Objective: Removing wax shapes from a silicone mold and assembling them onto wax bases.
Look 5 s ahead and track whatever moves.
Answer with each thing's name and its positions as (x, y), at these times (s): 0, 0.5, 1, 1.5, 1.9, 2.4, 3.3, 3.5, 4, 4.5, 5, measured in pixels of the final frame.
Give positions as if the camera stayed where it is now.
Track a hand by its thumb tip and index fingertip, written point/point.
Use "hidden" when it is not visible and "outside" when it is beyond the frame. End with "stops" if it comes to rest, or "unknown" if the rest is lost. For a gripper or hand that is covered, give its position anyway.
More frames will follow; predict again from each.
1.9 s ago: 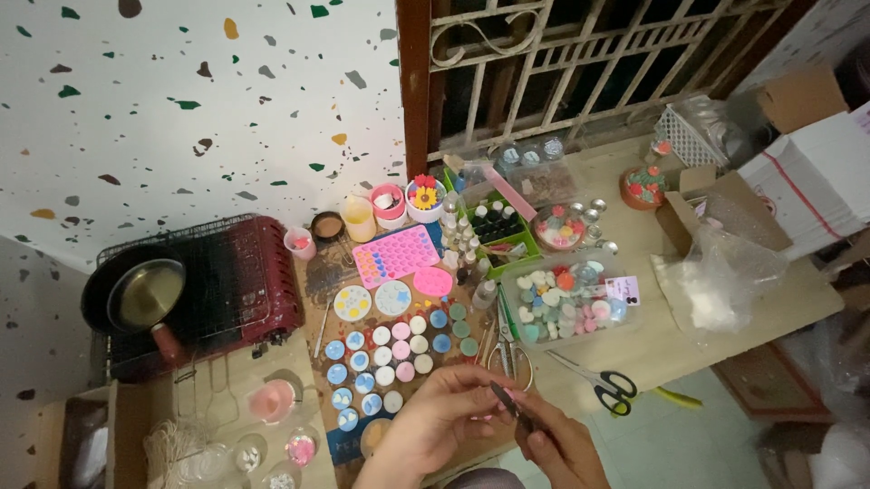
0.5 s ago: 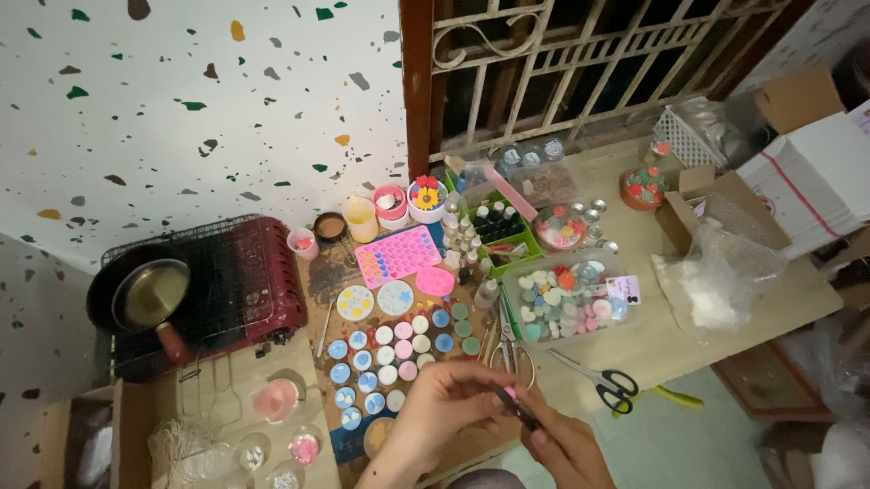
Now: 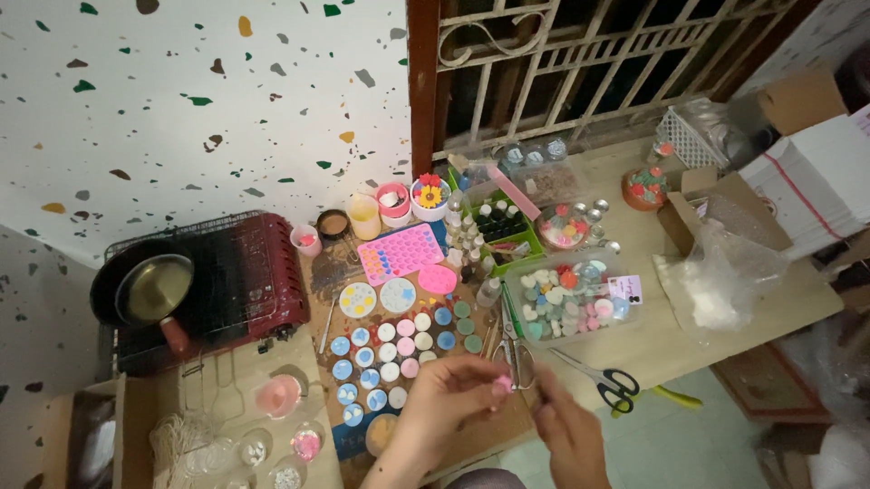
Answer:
dark craft knife: (536, 394) (518, 391) (517, 370) (513, 361) hidden hidden hidden hidden hidden hidden hidden
pink star-shaped wax flower: (503, 384) (488, 369) (474, 365) (481, 371) (484, 381) (463, 381) (457, 379) (457, 379) hidden hidden hidden
left hand: (503, 388)/(506, 377) (448, 353)/(477, 348) (436, 356)/(462, 347) (448, 360)/(472, 354) (452, 363)/(475, 359) (422, 370)/(437, 366) (404, 377)/(422, 374) (421, 379)/(436, 373) (469, 327)/(503, 334) (386, 308)/(423, 309) (222, 350)/(249, 371)
right hand: (544, 413)/(539, 375) (522, 412)/(525, 379) (529, 387)/(538, 384) (524, 373)/(522, 367) (505, 383)/(511, 354) (473, 390)/(482, 353) (524, 389)/(536, 395) (503, 361)/(512, 369) (463, 411)/(453, 356) (388, 380)/(378, 346) (400, 334)/(393, 328)

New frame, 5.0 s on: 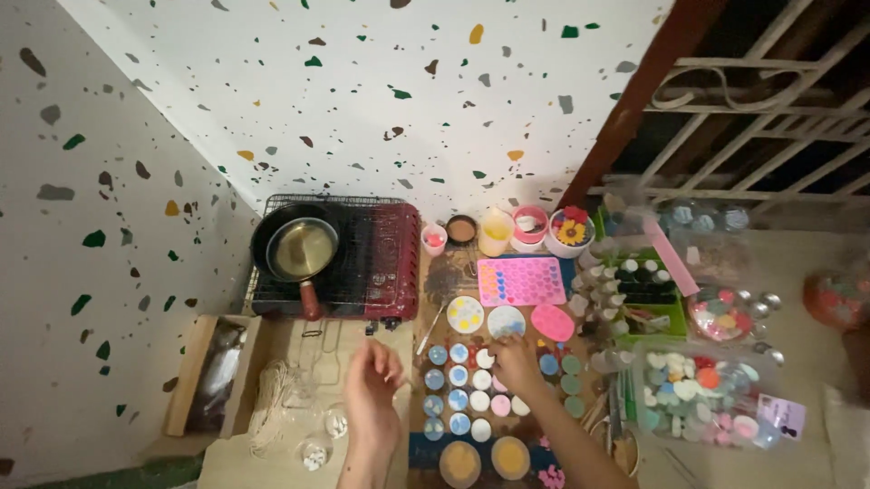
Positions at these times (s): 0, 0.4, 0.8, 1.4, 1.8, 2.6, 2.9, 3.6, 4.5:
round white wax base: (485, 359) (484, 356) (487, 348) (559, 410) (576, 432) (581, 427) (580, 436) (596, 468) (574, 437)
pink wax flower: hidden hidden hidden hidden hidden (573, 476) (613, 466) (612, 475) (578, 434)
left hand: (362, 341)/(378, 370) (394, 343)/(397, 340) (459, 360)/(467, 346) (533, 389)/(565, 388) (545, 397)/(581, 412) (558, 417)/(586, 409) (555, 411)/(593, 422) (571, 434)/(602, 451) (547, 402)/(593, 430)
right hand: (498, 363)/(493, 355) (495, 359)/(481, 338) (486, 365)/(498, 326) (563, 423)/(565, 409) (576, 443)/(577, 434) (570, 485)/(578, 468) (605, 472)/(641, 458) outside/(669, 434) outside/(608, 483)

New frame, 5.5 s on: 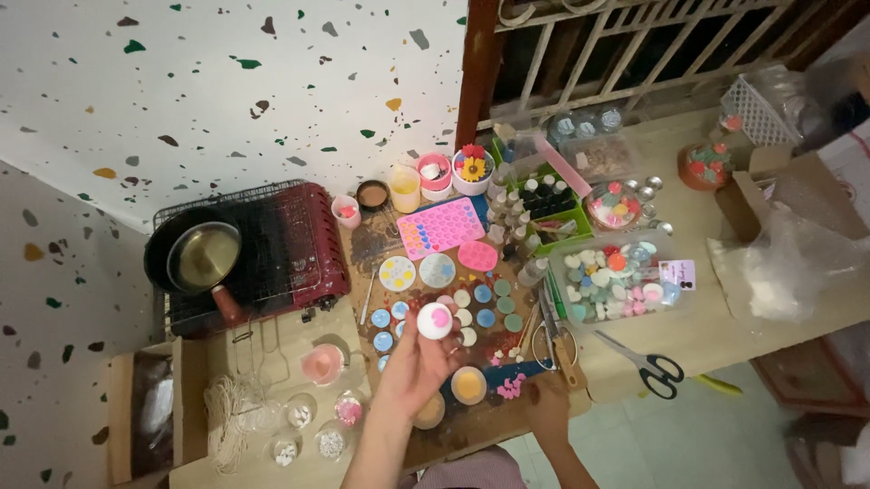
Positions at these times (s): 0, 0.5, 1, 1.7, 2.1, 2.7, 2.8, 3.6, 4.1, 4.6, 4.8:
round white wax base: (435, 321) (424, 321) (423, 322) (425, 327) (405, 322) (338, 317) (337, 317) (343, 321) (392, 332) (440, 335) (447, 338)
pink wax flower: (440, 316) (430, 317) (429, 320) (431, 323) (409, 319) (342, 313) (342, 313) (349, 317) (398, 329) (445, 332) (452, 334)
left hand: (408, 310)/(448, 307) (395, 310)/(436, 311) (395, 312)/(438, 313) (397, 316)/(440, 315) (375, 310)/(423, 309) (303, 313)/(356, 298) (303, 313)/(354, 298) (310, 315)/(362, 300) (361, 321)/(413, 315) (412, 323)/(459, 323) (415, 323)/(465, 323)
right hand: (529, 394)/(526, 385) (499, 399)/(516, 382) (525, 386)/(529, 371) (498, 391)/(507, 380) (524, 366)/(526, 360) (538, 403)/(539, 392) (536, 402)/(535, 384) (513, 381)/(517, 371) (505, 361)/(504, 353) (504, 385)/(508, 371) (498, 380)/(499, 368)

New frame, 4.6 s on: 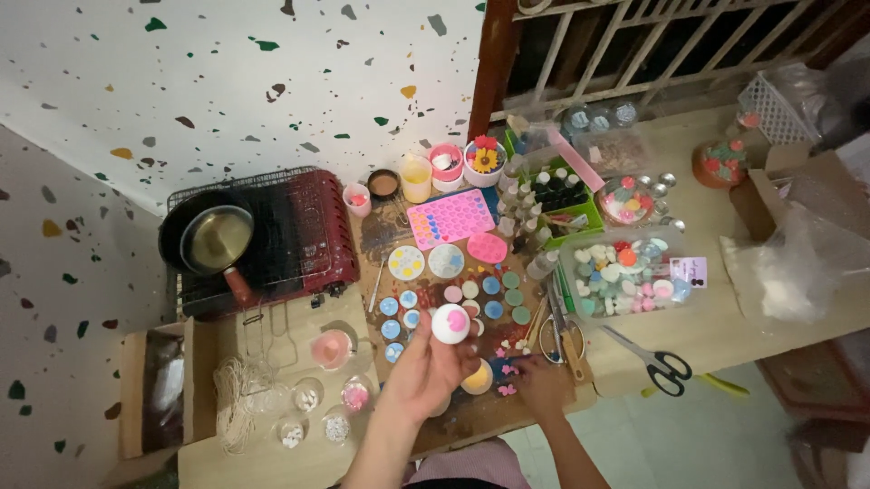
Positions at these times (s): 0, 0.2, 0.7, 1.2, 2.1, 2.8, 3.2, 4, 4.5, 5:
round white wax base: (450, 323) (457, 326) (477, 328) (506, 353) (504, 353) (501, 339) (501, 339) (496, 335) stops
pink wax flower: (455, 321) (462, 322) (484, 325) (496, 348) (496, 352) (497, 333) (497, 335) (490, 331) stops
pink wax flower: hidden hidden (520, 345) (506, 349) (511, 355) (508, 349) (519, 341) (531, 379) hidden hidden
small pink wax shape: hidden hidden hidden hidden hidden hidden hidden (505, 391) (505, 391) (518, 361)
left hand: (422, 310)/(470, 311) (426, 310)/(475, 312) (454, 314)/(495, 316) (481, 320)/(517, 346) (479, 322)/(517, 349) (489, 354)/(493, 316) (490, 351)/(493, 317) (475, 329)/(491, 315) (473, 327)/(487, 313) (471, 329)/(486, 306)
right hand: (510, 377)/(514, 363) (504, 372)/(505, 360) (524, 336)/(525, 337) (498, 354)/(497, 356) (505, 326)/(502, 329) (503, 365)/(519, 343) (514, 355)/(518, 331) (531, 389)/(535, 376) (509, 402)/(505, 380) (527, 367)/(524, 357)

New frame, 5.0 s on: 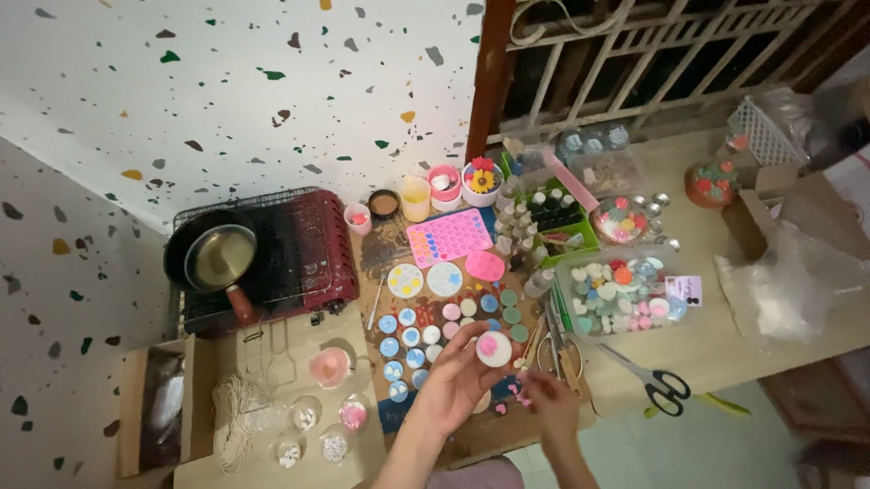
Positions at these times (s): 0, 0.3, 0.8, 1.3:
small pink wax shape: (519, 379) (523, 356) (512, 352) (507, 355)
right hand: (529, 385)/(525, 375) (525, 364)/(526, 346) (514, 367)/(516, 344) (503, 374)/(506, 348)

